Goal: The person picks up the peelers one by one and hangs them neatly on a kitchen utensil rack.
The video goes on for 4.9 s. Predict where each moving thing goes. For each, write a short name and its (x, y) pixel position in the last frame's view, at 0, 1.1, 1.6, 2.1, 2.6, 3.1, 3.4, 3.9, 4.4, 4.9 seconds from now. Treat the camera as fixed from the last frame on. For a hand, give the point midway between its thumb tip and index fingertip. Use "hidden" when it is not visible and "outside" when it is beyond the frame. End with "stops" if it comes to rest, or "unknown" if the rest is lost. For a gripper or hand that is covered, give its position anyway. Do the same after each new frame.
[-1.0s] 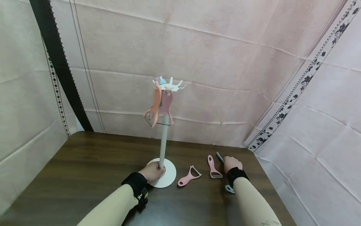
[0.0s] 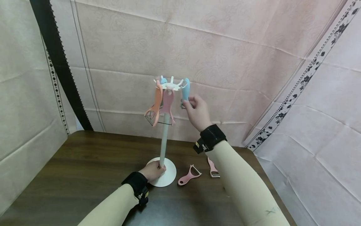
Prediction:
light blue peeler: (186, 93) (177, 92) (176, 92) (173, 80) stops
pink peeler: (213, 168) (213, 168) (213, 168) (213, 168) (213, 168) (213, 168) (213, 168) (210, 164) (208, 161) (205, 158)
right hand: (183, 100) (173, 97) (172, 97) (170, 101) (174, 106) (194, 132) (204, 160) (207, 166) (207, 164) (206, 162)

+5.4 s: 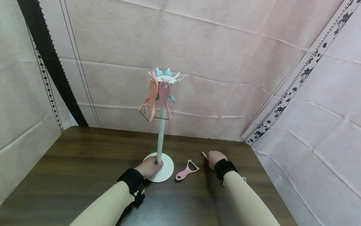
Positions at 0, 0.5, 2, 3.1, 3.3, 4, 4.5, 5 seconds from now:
pink peeler: (205, 156) (206, 156) (189, 94) (182, 87) (182, 88) (179, 89) (177, 92) (177, 92)
right hand: (209, 162) (211, 160) (186, 98) (180, 89) (180, 89) (176, 93) (184, 107) (185, 147)

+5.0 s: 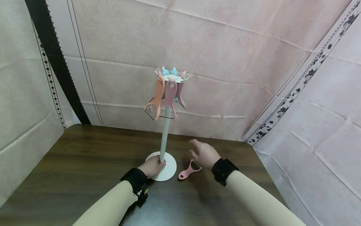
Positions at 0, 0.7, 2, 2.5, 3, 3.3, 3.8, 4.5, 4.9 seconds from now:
pink peeler: (190, 170) (187, 171) (188, 171) (188, 170) (191, 175) (191, 176) (197, 148) (206, 117) (201, 107)
right hand: (188, 147) (187, 172) (190, 173) (187, 172) (189, 173) (189, 173) (195, 147) (206, 116) (203, 104)

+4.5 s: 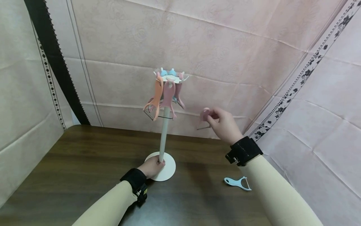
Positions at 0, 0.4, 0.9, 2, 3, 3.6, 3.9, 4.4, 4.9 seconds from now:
pink peeler: (205, 117) (200, 107) (190, 100) (183, 100) (178, 101) stops
right hand: (204, 116) (201, 104) (191, 95) (183, 94) (202, 129) (223, 169) (228, 172) (235, 183) (236, 183)

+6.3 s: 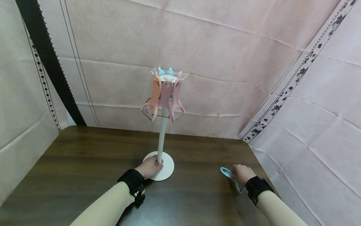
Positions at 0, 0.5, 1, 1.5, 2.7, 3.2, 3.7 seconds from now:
light blue peeler: (233, 178) (217, 160) (203, 141) (204, 124) (192, 92) (189, 92) (187, 93)
right hand: (231, 176) (215, 158) (201, 141) (202, 121) (191, 88) (189, 89) (187, 91)

